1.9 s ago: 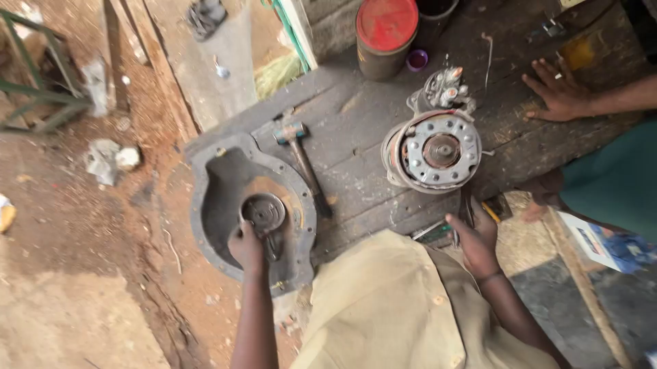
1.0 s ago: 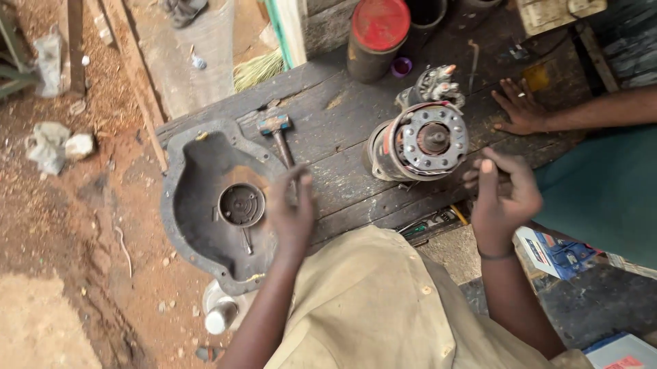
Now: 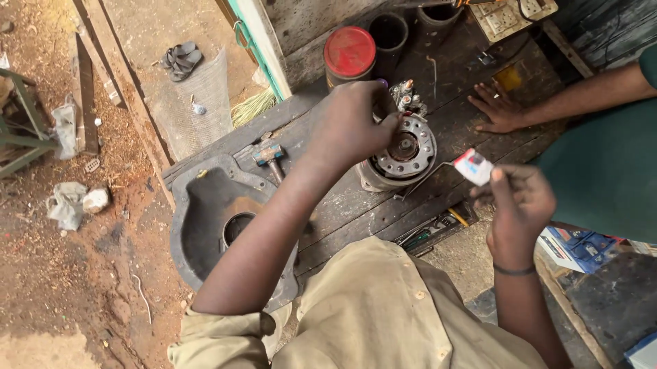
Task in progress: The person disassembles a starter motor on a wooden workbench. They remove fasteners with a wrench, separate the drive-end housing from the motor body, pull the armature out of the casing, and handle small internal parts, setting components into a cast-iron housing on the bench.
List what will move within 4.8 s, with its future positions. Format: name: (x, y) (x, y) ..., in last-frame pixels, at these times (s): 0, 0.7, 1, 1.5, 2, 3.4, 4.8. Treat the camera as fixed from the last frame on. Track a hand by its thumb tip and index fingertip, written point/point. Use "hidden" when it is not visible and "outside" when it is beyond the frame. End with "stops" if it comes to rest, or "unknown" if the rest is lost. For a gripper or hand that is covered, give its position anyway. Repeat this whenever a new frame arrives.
small red and white packet: (473, 166) (379, 208) (315, 235) (317, 184) (317, 168) stops
wooden tool drawer: (436, 230) (436, 230) (436, 230) (436, 230) (436, 230) (417, 247) (413, 247)
left hand: (400, 110)/(387, 88) (346, 201)/(343, 196) (308, 241)/(313, 232) (315, 178)/(315, 184) (328, 201)/(309, 192) (350, 281)/(347, 275) (381, 267)/(366, 251)
right hand: (496, 170)/(502, 169) (416, 216)/(412, 194) (332, 236)/(334, 233) (363, 239)/(365, 240) (436, 243)/(434, 238) (438, 263)/(433, 259) (436, 265)/(427, 261)

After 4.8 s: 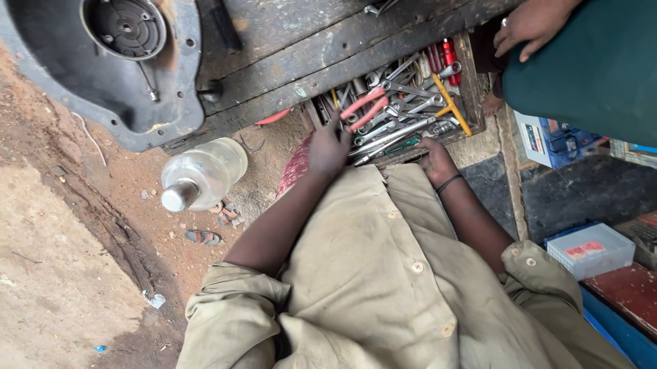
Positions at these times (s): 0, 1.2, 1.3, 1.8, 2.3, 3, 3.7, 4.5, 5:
thin metal hook rod: hidden (339, 123) (341, 124) (340, 130) (363, 148) (346, 154) (301, 167) outside (391, 40)
left hand: (348, 129)/(335, 109) (341, 141)/(343, 142) (339, 139)/(344, 143) (347, 134)/(351, 143) (356, 148)/(365, 149) (330, 150)/(323, 157) (259, 180)/(269, 183) (302, 14)/outside outside
right hand: (419, 142)/(411, 137) (409, 143)/(402, 144) (410, 142)/(402, 141) (381, 146)/(384, 137) (377, 138)/(372, 134) (375, 156)/(370, 150) (394, 179)/(384, 176) outside outside/(357, 5)

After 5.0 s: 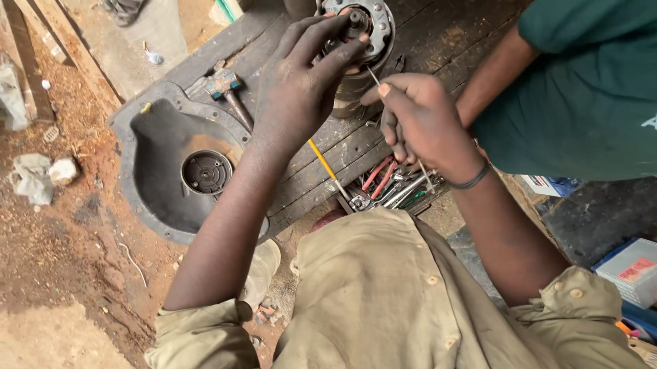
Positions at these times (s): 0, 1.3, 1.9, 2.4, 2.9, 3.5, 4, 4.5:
starter motor body with solenoid: (357, 62) (357, 62) (357, 62) (357, 62) (357, 62) (357, 62) (357, 62) (353, 33)
round silver brush holder plate: (361, 26) (361, 26) (361, 26) (361, 26) (361, 26) (361, 26) (361, 26) (342, 16)
thin metal hook rod: (395, 118) (359, 69) (368, 85) hidden hidden hidden (376, 85) (388, 52)
left hand: (341, 65)/(361, 35) (332, 48)/(344, 23) (334, 52)/(348, 28) (333, 71)/(319, 56) (349, 74)/(341, 64) (368, 58)/(354, 23) (366, 52)/(378, 15) (348, 53)/(328, 5)
right hand: (382, 82)/(367, 102) (362, 72)/(350, 91) (389, 61)/(381, 77) (399, 42)/(379, 16) (399, 45)/(377, 16) (397, 46)/(386, 19) (389, 68)/(400, 49) (395, 18)/(402, 39)

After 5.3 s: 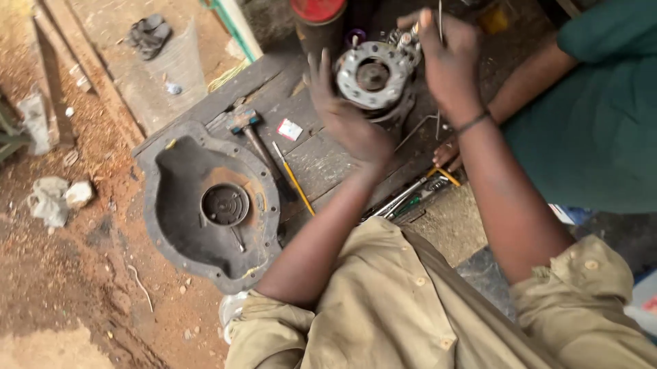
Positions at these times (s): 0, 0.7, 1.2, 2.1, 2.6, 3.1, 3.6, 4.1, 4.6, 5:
starter motor body with solenoid: (380, 90) (350, 94) stops
round silver brush holder plate: (372, 76) (351, 71) (342, 72) (342, 72) (342, 72) (342, 72) (342, 72) (326, 56) (293, 57) (251, 132)
thin metal hook rod: (439, 62) (415, 98) (398, 125) (374, 120) (363, 112) hidden hidden hidden hidden (442, 102)
left hand: (336, 106)/(325, 60) outside (339, 119)/(332, 112) (336, 121)/(324, 114) (335, 119)/(321, 103) (340, 121)/(340, 108) (354, 136)/(349, 125) (363, 92)/(309, 42) (295, 75)/(283, 51) (222, 147)/(237, 126)
right hand: (421, 15)/(405, 25) (397, 139)/(391, 139) (412, 138)/(383, 144) (381, 128)/(378, 144) (374, 108)/(379, 129) (385, 80)/(358, 60) (391, 80)/(364, 60) (391, 89)/(381, 80) (418, 100)/(394, 103) (463, 79)/(427, 110)

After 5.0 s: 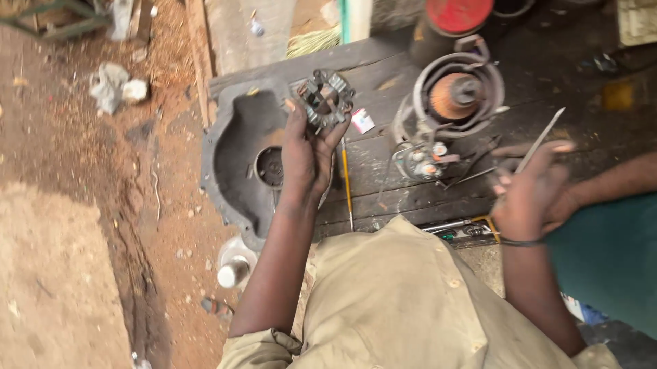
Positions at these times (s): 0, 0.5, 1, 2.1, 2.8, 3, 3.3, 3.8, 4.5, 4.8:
starter motor body with solenoid: (450, 108) (450, 108) (450, 108) (450, 108) (450, 108) (450, 108) (450, 108) (450, 108) (435, 104) (437, 108)
round silver brush holder plate: (324, 100) (301, 149) (307, 159) (266, 186) (272, 200) (275, 199) (283, 198) stops
thin metal hook rod: (532, 152) (482, 124) (407, 83) (270, 176) (381, 196) (387, 188) (391, 197) stops
left hand: (296, 106)/(316, 89) (260, 151)/(293, 138) (267, 165)/(293, 152) (234, 189)/(260, 177) (264, 192)/(259, 196) (268, 194)/(253, 187) (282, 196)/(266, 186) (500, 193)/(443, 117) (420, 145)/(412, 79) (430, 146)/(410, 86)
right hand: (567, 137)/(508, 152) (502, 89)/(513, 81) (445, 117)/(455, 85) (310, 176)/(309, 170) (397, 212)/(390, 188) (393, 207)/(383, 182) (389, 207)/(385, 182) (439, 198)/(437, 197) (472, 213)/(470, 209) (468, 230)/(464, 227)

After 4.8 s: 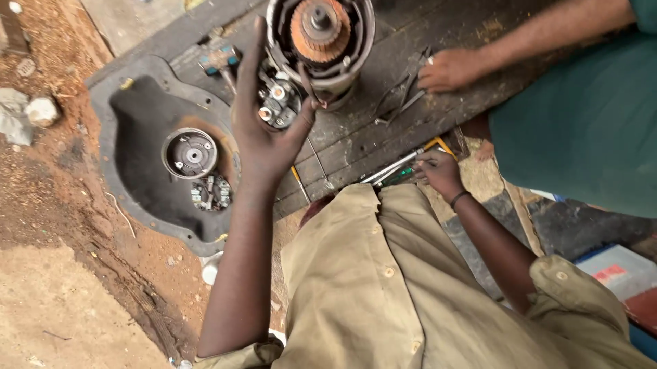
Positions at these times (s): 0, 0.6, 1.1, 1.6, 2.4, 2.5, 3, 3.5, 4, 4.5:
starter motor body with solenoid: (318, 49) (311, 63) (316, 67) hidden hidden hidden (320, 41) (320, 27) (321, 35) (327, 40)
wooden tool drawer: (409, 168) (409, 168) (409, 168) (390, 165) (402, 165) (398, 182) (398, 182) (398, 182) (398, 182) hidden
long silver ring wrench: hidden hidden hidden hidden hidden hidden (432, 153) (327, 193) (256, 187) (276, 214)
left hand: (311, 98)/(254, 37) (304, 94)/(247, 45) (305, 87)/(246, 47) (284, 100)/(262, 90) (290, 93)/(273, 89) (292, 90)/(275, 87) (330, 104)/(250, 44) (230, 95)/(250, 45) (219, 83)/(246, 59) (239, 94)/(246, 59)
right hand: (420, 162)/(417, 159) (431, 121)/(428, 123) (417, 151)/(415, 151) (402, 176)/(393, 170) (413, 201)/(410, 198) (409, 204)/(413, 198) (430, 164)/(428, 160) (312, 160)/(310, 156) (250, 145)/(250, 131) (286, 254)/(281, 254)

